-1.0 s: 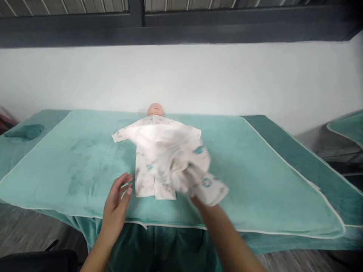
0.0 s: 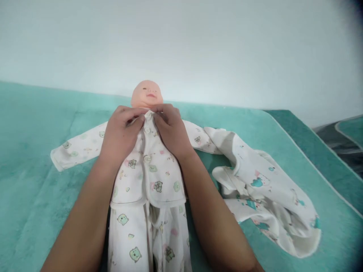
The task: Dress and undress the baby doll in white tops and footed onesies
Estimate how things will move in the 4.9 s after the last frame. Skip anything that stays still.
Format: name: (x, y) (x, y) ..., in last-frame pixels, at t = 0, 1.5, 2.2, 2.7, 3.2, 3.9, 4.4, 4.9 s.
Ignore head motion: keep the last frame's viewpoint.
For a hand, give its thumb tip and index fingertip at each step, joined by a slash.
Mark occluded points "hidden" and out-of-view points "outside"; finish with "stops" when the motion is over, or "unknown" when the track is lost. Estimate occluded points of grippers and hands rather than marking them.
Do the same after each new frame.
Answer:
baby doll: (147, 155) (147, 155) (147, 155) (147, 155) (143, 156) (145, 157) (163, 156) (160, 156)
white baby top with pale green animal print: (147, 159) (154, 164) (170, 176) (189, 175) (110, 153) (109, 161) (121, 162) (114, 166)
left hand: (141, 118)/(148, 113) (151, 171)/(154, 161) (96, 147)/(88, 141) (110, 140)/(119, 127) (97, 140)/(102, 124) (92, 140)/(100, 125) (88, 143)/(97, 129) (109, 142)/(111, 123)
right hand: (158, 117)/(151, 115) (156, 163)/(161, 166) (145, 129)/(157, 142) (164, 127)/(160, 126) (142, 147)/(131, 147) (121, 132)/(120, 132) (147, 119)/(138, 113) unknown

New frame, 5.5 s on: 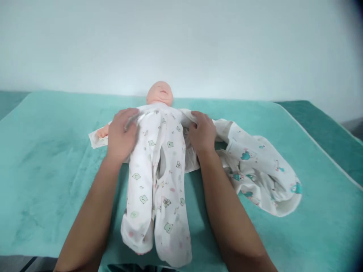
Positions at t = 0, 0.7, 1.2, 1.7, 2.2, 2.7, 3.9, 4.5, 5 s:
baby doll: (161, 136) (157, 136) (155, 140) (145, 130) stops
white baby top with pale green animal print: (190, 151) (187, 143) (187, 146) stops
white baby pants with pale green animal print: (157, 185) (157, 185) (157, 185) (149, 185) (149, 187) (147, 190) stops
left hand: (133, 124)/(140, 111) (170, 114)/(176, 110) (169, 118)/(173, 115) (138, 128)/(131, 115) (137, 130)/(134, 123) (129, 126)/(133, 125) (125, 145)/(121, 157) (123, 146)/(120, 159) (128, 147)/(122, 161)
right hand: (196, 124)/(192, 113) (208, 121)/(207, 114) (219, 116)/(221, 109) (155, 134)/(156, 116) (152, 136)/(161, 126) (154, 135)/(170, 143) (159, 170)/(168, 163) (165, 174)/(173, 172) (159, 195)/(160, 172)

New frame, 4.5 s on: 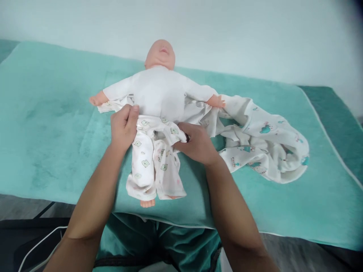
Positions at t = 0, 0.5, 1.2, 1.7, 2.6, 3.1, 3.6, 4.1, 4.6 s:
white baby pants with pale green animal print: (156, 156) (156, 157) (157, 159) (159, 148) (158, 158) (159, 160) (164, 200) (165, 204) (161, 255)
left hand: (136, 105)/(131, 123) (142, 107)/(133, 124) (146, 138)/(133, 139) (144, 128)/(136, 126) (146, 165)/(139, 148) (156, 188)/(149, 160) (153, 259)/(160, 201) outside/(152, 243) unknown
right hand: (174, 141)/(184, 140) (168, 159)/(170, 139) (173, 150)/(186, 151) (170, 143)/(179, 142) (167, 170)/(171, 152) (165, 187)/(172, 169) outside/(196, 227) outside/(227, 262) unknown

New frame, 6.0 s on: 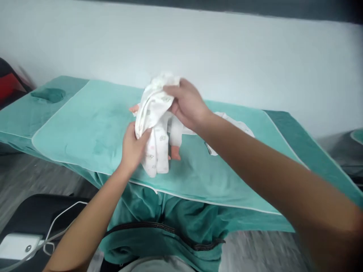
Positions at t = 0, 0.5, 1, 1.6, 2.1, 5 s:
baby doll: (176, 128) (170, 110) (157, 99) (125, 99) stops
white baby top with pale green animal print: (189, 131) (189, 131) (189, 131) (189, 131) (176, 122) (69, 214)
white baby pants with pale green animal print: (155, 121) (148, 159) (148, 159) (148, 159) (149, 144) (64, 222)
left hand: (151, 128)/(145, 123) (160, 124)/(159, 122) (149, 102)/(147, 106) (115, 106)/(115, 108) (147, 138)/(150, 135) (64, 227)/(66, 218)
right hand: (159, 90)/(162, 87) (178, 96)/(183, 90) (158, 83)/(162, 81) (132, 86)/(137, 84) (171, 115)/(176, 115) (160, 214)/(158, 215)

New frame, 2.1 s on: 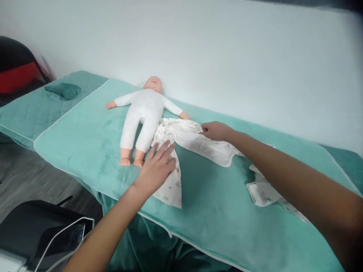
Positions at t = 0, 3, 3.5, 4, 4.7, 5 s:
white baby top with pale green animal print: (203, 142) outside outside stops
white baby pants with pale green animal print: (168, 170) outside outside outside hidden hidden
white baby top with teal print: (267, 189) (267, 189) (267, 189) (308, 178) outside outside
left hand: (170, 165)/(173, 161) (48, 264)/(53, 247) unknown
right hand: (199, 133)/(205, 134) outside/(167, 269) (205, 264)/(196, 256) (292, 201)/(284, 189) unknown

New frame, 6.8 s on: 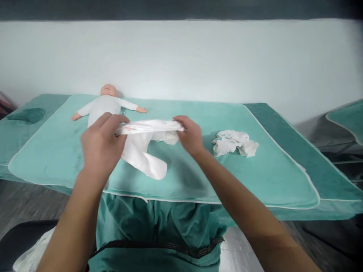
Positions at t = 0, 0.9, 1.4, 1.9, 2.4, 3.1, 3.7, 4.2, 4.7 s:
white baby top with teal print: (146, 140) (162, 141) (163, 134) (164, 133) (163, 133) stops
left hand: (123, 129)/(129, 125) (152, 132)/(154, 128) (154, 121)/(153, 115) (157, 121)/(154, 114) (154, 120)/(154, 117) (163, 146)/(159, 150) (156, 141)/(153, 147) stops
right hand: (177, 130)/(171, 121) (169, 130)/(170, 126) (169, 123)/(170, 115) (168, 122)/(170, 116) (168, 122)/(169, 116) (167, 122)/(164, 118) (160, 124)/(157, 120) (144, 128)/(145, 122) (179, 151)/(177, 146)

